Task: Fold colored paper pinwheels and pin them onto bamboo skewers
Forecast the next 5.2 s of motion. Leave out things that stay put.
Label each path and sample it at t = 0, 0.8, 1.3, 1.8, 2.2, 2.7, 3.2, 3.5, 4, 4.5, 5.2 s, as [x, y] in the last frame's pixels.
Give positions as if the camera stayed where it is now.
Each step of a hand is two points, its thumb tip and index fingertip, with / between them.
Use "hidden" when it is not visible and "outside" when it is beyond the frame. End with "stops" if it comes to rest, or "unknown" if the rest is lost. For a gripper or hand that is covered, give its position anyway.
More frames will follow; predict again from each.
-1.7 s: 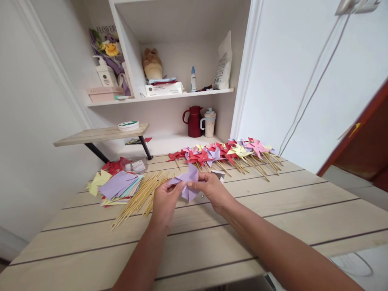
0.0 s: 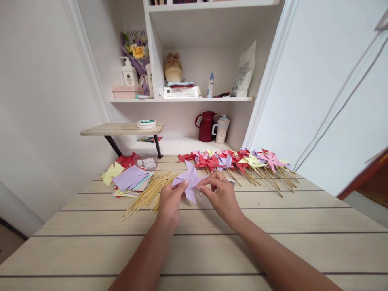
purple paper pinwheel: [189, 181] [192, 181] [193, 181] [193, 181] [195, 180] [196, 181] [196, 182] [197, 183] [197, 182] [200, 183] [200, 186]
left hand: [191, 181]/[189, 181] [194, 182]/[191, 181] [194, 181]/[191, 180] [192, 181]/[190, 179] [193, 181]/[191, 179] [194, 182]/[192, 181] [195, 183]/[194, 183] [197, 183]/[195, 182] [197, 183]/[195, 184] [201, 186]/[197, 180] [193, 188]/[195, 183]
right hand: [197, 185]/[198, 187] [200, 183]/[203, 188] [199, 183]/[202, 188] [209, 174]/[209, 165] [205, 177]/[208, 161] [197, 185]/[199, 174] [198, 186]/[198, 185] [200, 185]/[203, 189] [199, 185]/[199, 187] [202, 185]/[201, 186] [205, 188]/[203, 189]

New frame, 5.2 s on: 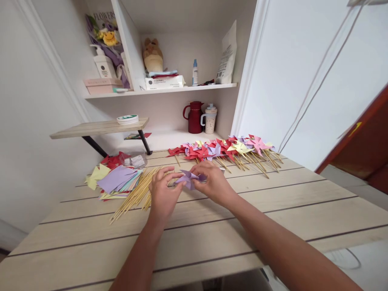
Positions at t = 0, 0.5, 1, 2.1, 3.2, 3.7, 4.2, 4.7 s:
purple paper pinwheel: [189, 179] [189, 181] [182, 176] [169, 171] [173, 171] stops
left hand: [182, 182]/[184, 176] [186, 183]/[187, 185] [182, 179]/[180, 180] [171, 173]/[167, 174] [174, 174]/[171, 172] stops
right hand: [194, 180]/[191, 181] [193, 182]/[192, 183] [196, 170]/[193, 162] [202, 189]/[199, 187] [200, 198]/[200, 198] [200, 196]/[200, 196] [200, 193]/[199, 194] [199, 199]/[197, 194]

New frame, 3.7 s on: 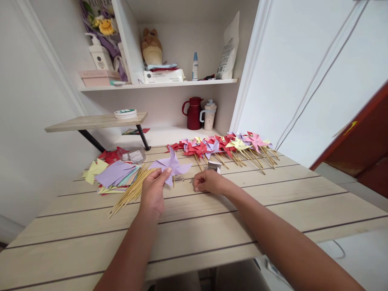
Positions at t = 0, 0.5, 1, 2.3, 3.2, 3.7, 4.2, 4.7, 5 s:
purple paper pinwheel: [172, 167] [171, 166] [171, 166] [170, 166] [180, 168] stops
small metal pin: hidden hidden [194, 189] [193, 187] [188, 172] [187, 175] stops
left hand: [174, 169]/[171, 167] [174, 169]/[170, 167] [174, 168]/[170, 169] [173, 169]/[170, 168] [179, 172]/[177, 174] [181, 172]/[181, 173] stops
right hand: [198, 191]/[198, 191] [198, 188]/[196, 189] [197, 194]/[195, 189] [197, 187]/[196, 189] [188, 171]/[190, 172] stops

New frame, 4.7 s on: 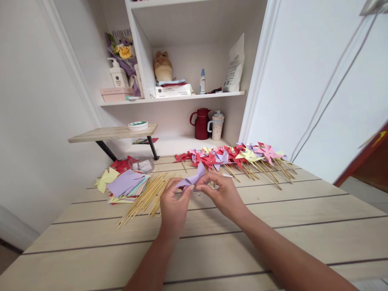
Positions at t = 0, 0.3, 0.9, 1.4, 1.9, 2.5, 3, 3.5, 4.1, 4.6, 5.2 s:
purple paper pinwheel: [193, 179] [193, 179] [194, 180] [195, 180] [196, 183] [197, 183] [199, 182] [201, 196] [201, 193] [220, 167] [220, 169]
left hand: [190, 185]/[191, 185] [190, 185]/[190, 183] [190, 185]/[188, 182] [189, 185]/[189, 184] [189, 186]/[192, 189] [191, 187]/[194, 187] [191, 188]/[194, 188] [189, 193]/[198, 192] [190, 191]/[198, 191] [146, 178]/[149, 175] [170, 190]/[173, 190]
right hand: [196, 185]/[199, 189] [197, 184]/[198, 187] [196, 184]/[203, 174] [196, 185]/[195, 184] [196, 184]/[196, 186] [197, 183]/[199, 186] [199, 183]/[201, 179] [202, 188]/[201, 187] [201, 187]/[200, 188] [216, 170]/[218, 169] [215, 171]/[217, 170]

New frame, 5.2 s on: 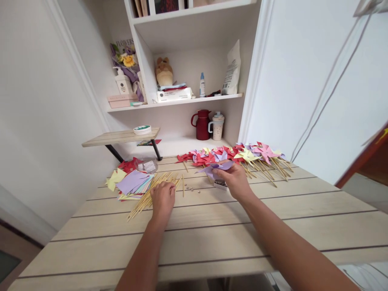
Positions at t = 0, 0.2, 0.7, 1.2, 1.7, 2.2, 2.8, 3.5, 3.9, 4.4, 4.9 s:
purple paper pinwheel: [217, 168] [217, 167] [217, 168] [216, 169] [213, 172] [211, 172] [220, 157] [218, 158] [219, 157] [224, 155] [223, 155]
bamboo skewer: hidden hidden hidden hidden hidden hidden [192, 182] [206, 193] [204, 194] [201, 202] [208, 212]
left hand: [173, 188]/[176, 188] [175, 188]/[178, 188] [166, 191]/[164, 190] [159, 189]/[158, 187] [160, 190]/[156, 190] [157, 187]/[158, 190] [188, 185]/[190, 187] [208, 200]/[207, 189] [206, 195]/[206, 187] [201, 196]/[200, 195] [204, 221]/[207, 219]
right hand: [212, 170]/[214, 169] [213, 170]/[214, 168] [212, 171]/[214, 169] [211, 172]/[214, 170] [209, 174]/[211, 172] [209, 176]/[210, 173] [220, 160]/[222, 160] [217, 161]/[220, 162] [219, 161]/[221, 163] [222, 159]/[223, 160] [223, 158]/[226, 158]

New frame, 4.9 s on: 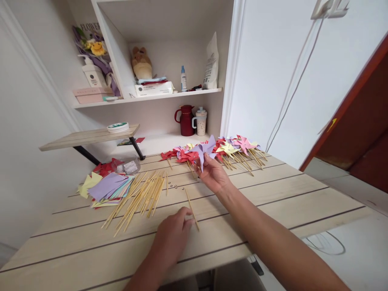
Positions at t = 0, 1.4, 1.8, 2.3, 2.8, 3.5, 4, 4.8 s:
purple paper pinwheel: [204, 150] [192, 162] [188, 166] [193, 159] [180, 195] [186, 190] stops
bamboo skewer: [192, 209] [181, 198] [181, 197] [176, 191] [169, 186] [173, 187] [177, 188] [177, 187]
left hand: [188, 219]/[191, 216] [176, 200]/[178, 202] [176, 200]/[177, 200] [173, 193]/[176, 196] [170, 187]/[175, 191] [171, 193]/[178, 191] [170, 196]/[177, 190] [170, 196]/[176, 189]
right hand: [204, 154]/[206, 153] [191, 165]/[194, 165] [187, 169]/[190, 169] [192, 163]/[195, 164] [183, 190]/[179, 190] [188, 183]/[183, 184] stops

